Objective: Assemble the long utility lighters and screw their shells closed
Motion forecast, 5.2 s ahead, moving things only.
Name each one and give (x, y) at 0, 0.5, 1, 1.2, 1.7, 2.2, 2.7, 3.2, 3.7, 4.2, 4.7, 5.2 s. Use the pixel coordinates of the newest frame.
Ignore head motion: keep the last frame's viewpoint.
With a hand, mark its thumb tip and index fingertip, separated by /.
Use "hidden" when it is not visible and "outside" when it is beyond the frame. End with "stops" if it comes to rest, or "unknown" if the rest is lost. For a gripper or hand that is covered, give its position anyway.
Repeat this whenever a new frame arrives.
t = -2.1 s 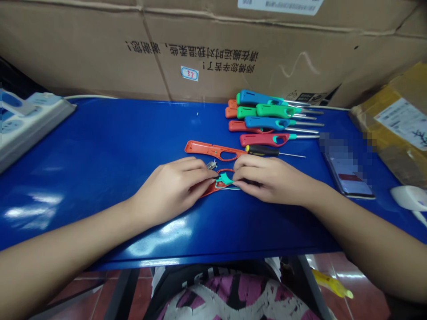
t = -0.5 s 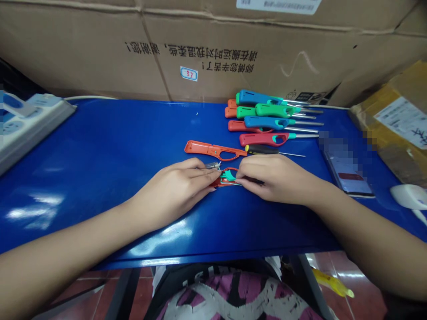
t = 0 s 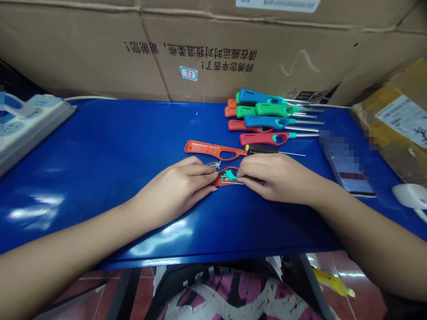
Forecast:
left hand: (217, 189)/(223, 179) (217, 189)/(226, 173) (210, 191)/(225, 179) (209, 192)/(224, 179) (211, 192)/(225, 178) (211, 190)/(223, 179) (212, 189)/(223, 178) (212, 192)/(226, 181) (210, 194)/(225, 182) (214, 197)/(227, 190) stops
right hand: (242, 179)/(243, 184) (245, 177)/(240, 185) (262, 185)/(266, 183) (264, 187)/(266, 190) (261, 178)/(252, 182) (261, 178)/(256, 183) (261, 176)/(260, 183) (248, 179)/(250, 185) (252, 183)/(252, 185) (245, 183)/(245, 190) (244, 185)/(242, 192) (245, 185)/(246, 194)

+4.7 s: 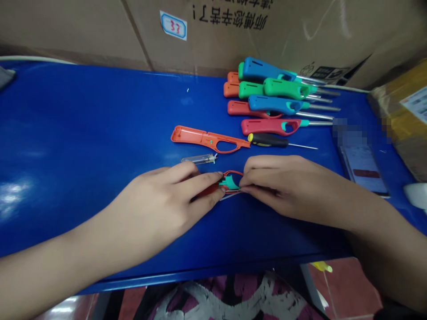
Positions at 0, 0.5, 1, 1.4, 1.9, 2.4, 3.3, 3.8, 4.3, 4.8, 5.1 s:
clear plastic fuel tank: (199, 160) (199, 160) (199, 160) (202, 169) (213, 161) (217, 169) (217, 171) stops
left hand: (207, 202)/(227, 191) (208, 202)/(226, 191) (208, 187)/(216, 177) (197, 168)/(191, 164) (206, 166)/(210, 162) (211, 174)/(212, 173) (210, 173)/(213, 173) (210, 173)/(214, 172) (209, 176)/(217, 172) stops
right hand: (247, 188)/(244, 194) (248, 187)/(248, 197) (249, 190)/(251, 194) (248, 189)/(253, 194) (244, 198)/(238, 190) (243, 179)/(243, 183) (240, 177)/(240, 180) stops

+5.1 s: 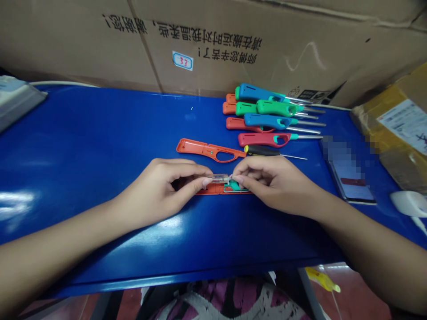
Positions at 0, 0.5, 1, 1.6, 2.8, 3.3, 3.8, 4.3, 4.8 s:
clear plastic fuel tank: (218, 179) (214, 178) (216, 180) (216, 181) (218, 181) (216, 180) (208, 185) stops
left hand: (210, 181)/(217, 179) (211, 183)/(216, 178) (211, 185)/(216, 185) (212, 186)/(219, 185) (217, 185)/(219, 189) (215, 184)/(218, 182) (203, 185)/(208, 188) (203, 179)/(204, 186) (209, 185)/(210, 185)
right hand: (235, 180)/(236, 186) (236, 179)/(236, 182) (233, 178)/(233, 181) (233, 181)/(232, 184) (233, 180)/(233, 184) (235, 177)/(235, 181) (238, 190)/(224, 179) stops

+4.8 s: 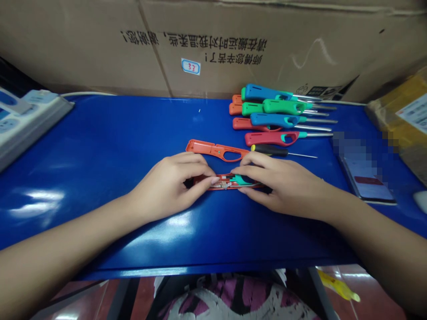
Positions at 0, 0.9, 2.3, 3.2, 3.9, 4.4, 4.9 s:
left hand: (218, 182)/(218, 183) (218, 186)/(223, 183) (220, 186)/(222, 185) (218, 185)/(219, 180) (215, 192)/(236, 186) (215, 190)/(236, 185) (208, 181)/(211, 181)
right hand: (244, 188)/(231, 179) (245, 190)/(233, 180) (232, 179)/(235, 179) (248, 166)/(244, 169) (274, 182)/(267, 182) (258, 183)/(265, 182) (255, 181)/(260, 179)

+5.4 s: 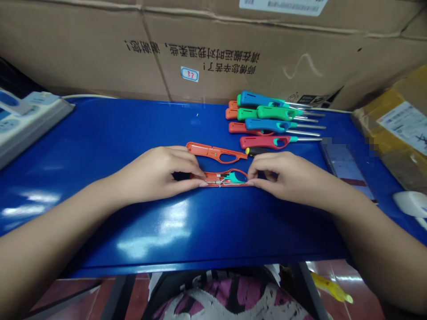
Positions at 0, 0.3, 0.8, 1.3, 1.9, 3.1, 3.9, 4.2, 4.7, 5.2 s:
orange lighter shell cover: (216, 153) (216, 153) (219, 155) (231, 142) (228, 158) (226, 177) stops
left hand: (204, 185)/(209, 182) (201, 189)/(209, 181) (202, 188)/(211, 181) (206, 184)/(207, 179) (201, 168)/(217, 152) (210, 188)/(218, 173) (211, 187)/(214, 177) stops
right hand: (251, 181)/(253, 184) (252, 181)/(254, 184) (242, 166)/(238, 166) (253, 148)/(257, 151) (259, 153)/(259, 158) (244, 186)/(239, 173) (241, 186)/(237, 171) (238, 188)/(234, 171) (240, 188)/(236, 174) (239, 187)/(232, 170)

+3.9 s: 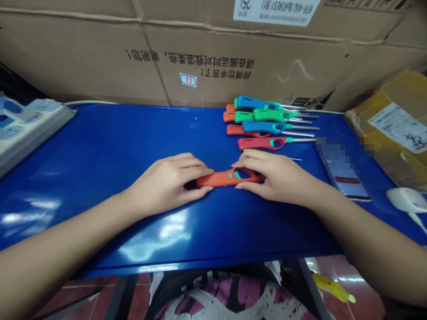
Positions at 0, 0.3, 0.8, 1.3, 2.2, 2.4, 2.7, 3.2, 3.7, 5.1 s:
orange lighter body with teal trigger: (223, 183) (223, 184) (222, 183) (223, 184) (222, 184) (222, 180) (223, 175) (225, 161) (220, 159) (217, 163)
orange lighter shell cover: (223, 178) (223, 179) (222, 179) (223, 179) (222, 179) (222, 174) (223, 171) (225, 157) hidden (217, 167)
left hand: (210, 188)/(213, 178) (210, 191)/(212, 179) (210, 188)/(210, 181) (209, 189)/(211, 180) (209, 190)/(209, 180) (207, 184)/(210, 173) (211, 184)/(214, 174) (209, 170)/(212, 162) (204, 150)/(209, 166) (203, 154)/(210, 158)
right hand: (240, 186)/(235, 172) (237, 188)/(232, 172) (239, 188)/(234, 174) (237, 187)/(230, 171) (237, 187)/(229, 170) (240, 183)/(231, 170) (242, 178)/(236, 174) (250, 164)/(249, 160) (247, 166)/(242, 153) (243, 174)/(241, 175)

